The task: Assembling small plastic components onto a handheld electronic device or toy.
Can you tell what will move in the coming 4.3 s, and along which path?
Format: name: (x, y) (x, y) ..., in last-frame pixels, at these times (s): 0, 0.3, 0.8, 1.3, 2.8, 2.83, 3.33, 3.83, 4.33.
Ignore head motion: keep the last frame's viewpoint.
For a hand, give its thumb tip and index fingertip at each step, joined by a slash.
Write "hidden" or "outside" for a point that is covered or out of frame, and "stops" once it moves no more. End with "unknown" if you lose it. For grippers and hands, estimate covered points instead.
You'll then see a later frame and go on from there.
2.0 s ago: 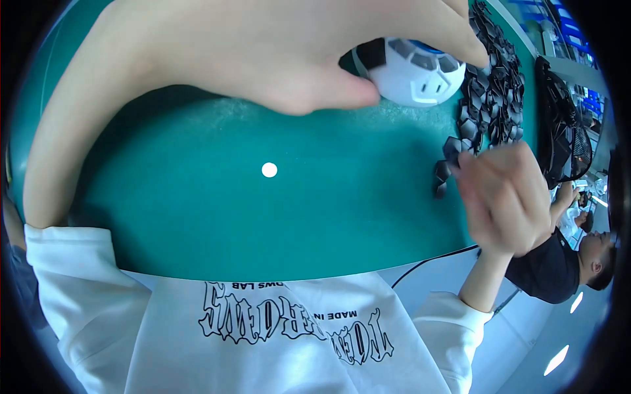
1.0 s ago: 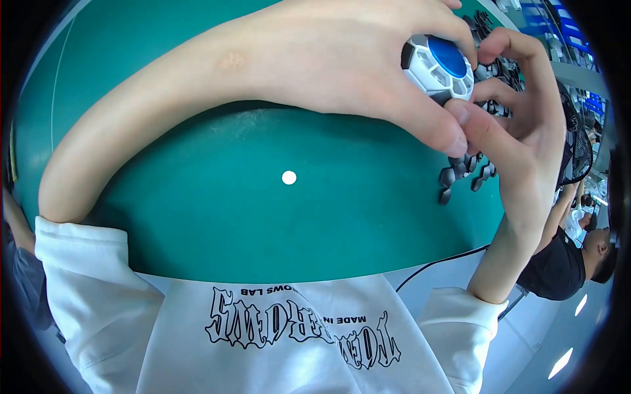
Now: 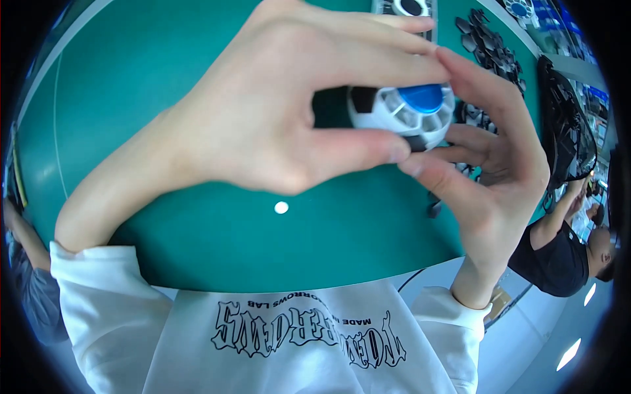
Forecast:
white soccer-ball handheld fan: (404, 97) (374, 86) (415, 66) (354, 47) (326, 26) (327, 19) (320, 8) outside outside
black pentagon plastic piece: (415, 143) (378, 151) (407, 127) hidden hidden hidden hidden hidden hidden
left hand: (366, 139)/(433, 69) (352, 149)/(400, 83) (379, 122)/(419, 72) (312, 154)/(336, 62) (298, 108)/(298, 19) (295, 102)/(293, 14) (201, 63)/outside (230, 31)/outside (251, 22)/outside
right hand: (410, 157)/(444, 64) (389, 160)/(407, 70) (422, 134)/(434, 69) (461, 60)/(462, 45) (367, 77)/(321, 10) (365, 74)/(319, 10) (500, 42)/(497, 34) (495, 41)/(492, 28) (345, 24)/outside

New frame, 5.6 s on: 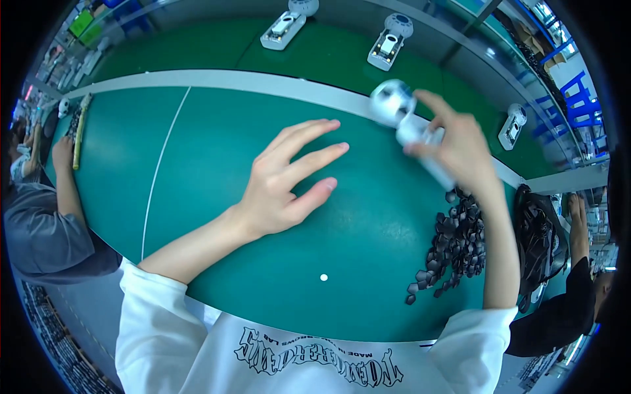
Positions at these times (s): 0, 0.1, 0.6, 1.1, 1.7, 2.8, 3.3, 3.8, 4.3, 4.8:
white soccer-ball handheld fan: (409, 123) (441, 88) (468, 90) hidden hidden hidden hidden hidden hidden hidden
white soccer-ball handheld fan: (390, 41) (390, 41) (396, 82) (363, 234) (362, 254) (347, 251) (383, 253) (417, 257) (399, 270) (388, 233)
black pentagon plastic piece: hidden hidden hidden hidden (445, 239) (381, 235) (383, 229) hidden hidden hidden
black pentagon plastic piece: hidden hidden hidden hidden hidden hidden hidden hidden (420, 266) (412, 255)
left hand: (332, 182)/(352, 151) (336, 186)/(356, 157) (312, 160)/(325, 126) (326, 239)/(357, 166) (360, 254)/(405, 199) (362, 231)/(390, 200) (355, 229)/(394, 191) (364, 252)/(424, 234) (338, 252)/(378, 224) (344, 237)/(386, 202)
right hand: (412, 152)/(420, 94) (435, 95)/(448, 70) (351, 111)/(361, 94) (492, 198)/(495, 190) (439, 246)/(444, 233) (377, 236)/(381, 181) (389, 228)/(391, 179) (471, 216)/(477, 213) (421, 275)/(428, 271) (417, 238)/(413, 192)

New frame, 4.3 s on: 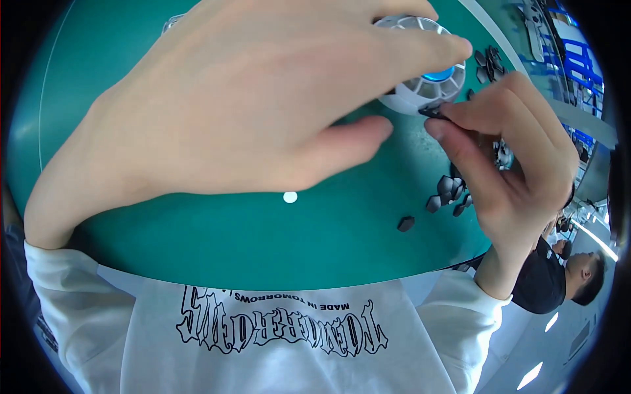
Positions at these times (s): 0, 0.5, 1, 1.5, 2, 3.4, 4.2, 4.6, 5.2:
white soccer-ball handheld fan: (414, 74) (381, 14) (375, 15) (369, 18) (345, 2) outside outside outside outside
black pentagon plastic piece: (434, 112) (415, 83) (393, 54) (393, 74) (359, 35) (356, 3) hidden hidden hidden
black pentagon plastic piece: hidden hidden hidden hidden hidden hidden hidden (457, 15) outside
left hand: (251, 91)/(332, 23) (254, 46)/outside (273, 26)/outside (296, 51)/outside (293, 38)/outside (295, 13)/outside (289, 31)/outside (229, 41)/outside outside
right hand: (433, 135)/(454, 124) (419, 58)/outside (398, 73)/outside (353, 49)/outside (500, 52)/(499, 31) (416, 39)/outside (413, 31)/outside (467, 19)/(469, 9) outside

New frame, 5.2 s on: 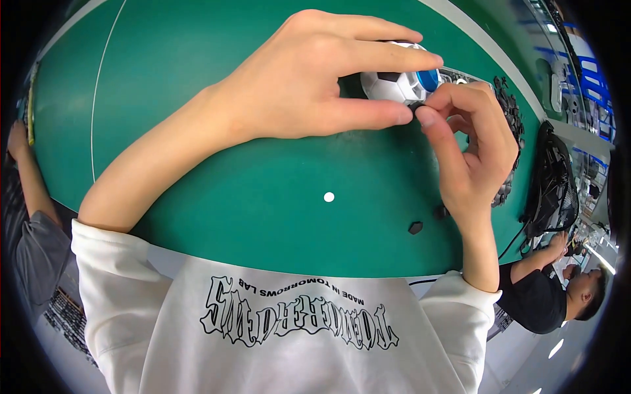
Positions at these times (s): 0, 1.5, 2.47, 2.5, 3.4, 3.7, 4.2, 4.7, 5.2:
white soccer-ball handheld fan: (414, 79) (375, 102) (343, 131) (349, 127) (279, 76) (279, 70) (272, 58) (308, 67) (305, 73)
black pentagon plastic piece: (417, 107) hidden (336, 136) (335, 135) hidden hidden hidden hidden hidden
black pentagon plastic piece: hidden hidden hidden hidden (413, 82) (364, 62) (345, 76) hidden hidden
left hand: (387, 88)/(441, 79) (330, 112)/(381, 75) (302, 136)/(347, 89) (301, 133)/(345, 87) (287, 57)/(337, 13) (295, 62)/(323, 6) (305, 45)/outside (309, 48)/(322, 9) (307, 70)/(325, 2)
right hand: (416, 108)/(430, 97) (345, 125)/(372, 33) (345, 124)/(366, 39) (357, 121)/(380, 34) (412, 86)/(412, 66) (373, 80)/(368, 60) (364, 76)/(362, 66) (361, 79)/(367, 59) (308, 69)/(332, 6)

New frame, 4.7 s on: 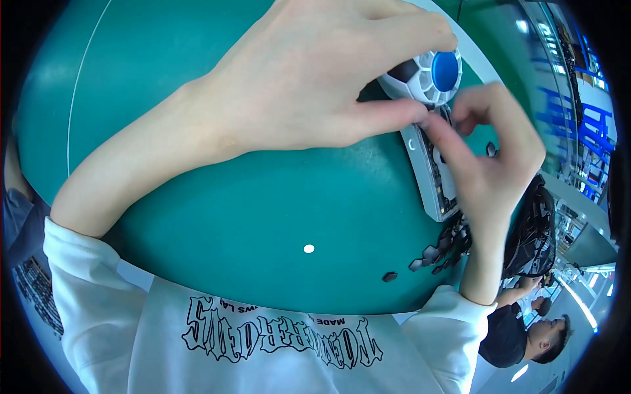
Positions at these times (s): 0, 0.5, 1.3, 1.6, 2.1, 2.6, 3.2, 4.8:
white soccer-ball handheld fan: (429, 108) (461, 132) (467, 136) (484, 115) (548, 91) (575, 116) hidden hidden
white soccer-ball handheld fan: hidden hidden hidden (563, 55) (563, 55) (535, 105) (426, 154) (367, 183)
left hand: (398, 72)/(462, 52) (395, 98)/(459, 42) (387, 86)/(434, 31) (383, 98)/(437, 24) (378, 72)/(428, 39) (376, 99)/(430, 48) (384, 134)/(457, 81) (410, 174)/(475, 123)
right hand: (432, 122)/(452, 108) (396, 97)/(435, 38) (400, 97)/(414, 23) (425, 142)/(461, 90) (543, 70)/(557, 77) (515, 113)/(535, 100) (491, 152)/(499, 144) (408, 144)/(483, 89)

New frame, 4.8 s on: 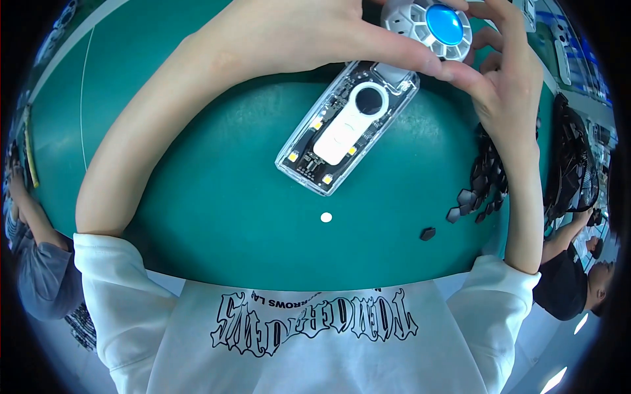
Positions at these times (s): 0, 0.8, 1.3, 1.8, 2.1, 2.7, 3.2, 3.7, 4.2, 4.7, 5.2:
white soccer-ball handheld fan: (380, 87) (404, 75) (473, 77) (453, 81) (451, 76) (464, 58) (465, 80) (471, 98) (490, 99) (452, 109) (459, 100)
black pentagon plastic piece: hidden hidden hidden hidden (499, 153) (469, 85) (461, 100) (457, 112) (456, 98) (424, 99) (441, 94)
black pentagon plastic piece: hidden hidden hidden hidden hidden hidden hidden hidden (498, 65) (480, 141) (483, 115)
left hand: (424, 73)/(464, 8) (408, 52)/(478, 2) (384, 107)/(470, 75) (382, 74)/(452, 67) (389, 61)/(458, 63) (441, 75)/(496, 47) (438, 84)/(497, 63) (440, 91)/(495, 92) (450, 91)/(501, 78) (414, 94)/(473, 83) (427, 85)/(478, 64)
right hand: (414, 56)/outside (427, 53)/outside (522, 81)/(524, 77) (513, 139)/(520, 135) (487, 153)/(502, 151) (469, 97)/(478, 85) (465, 102)/(488, 53) (427, 118)/(445, 40) (505, 76)/(505, 64) (489, 148)/(496, 136) (477, 116)/(498, 78)

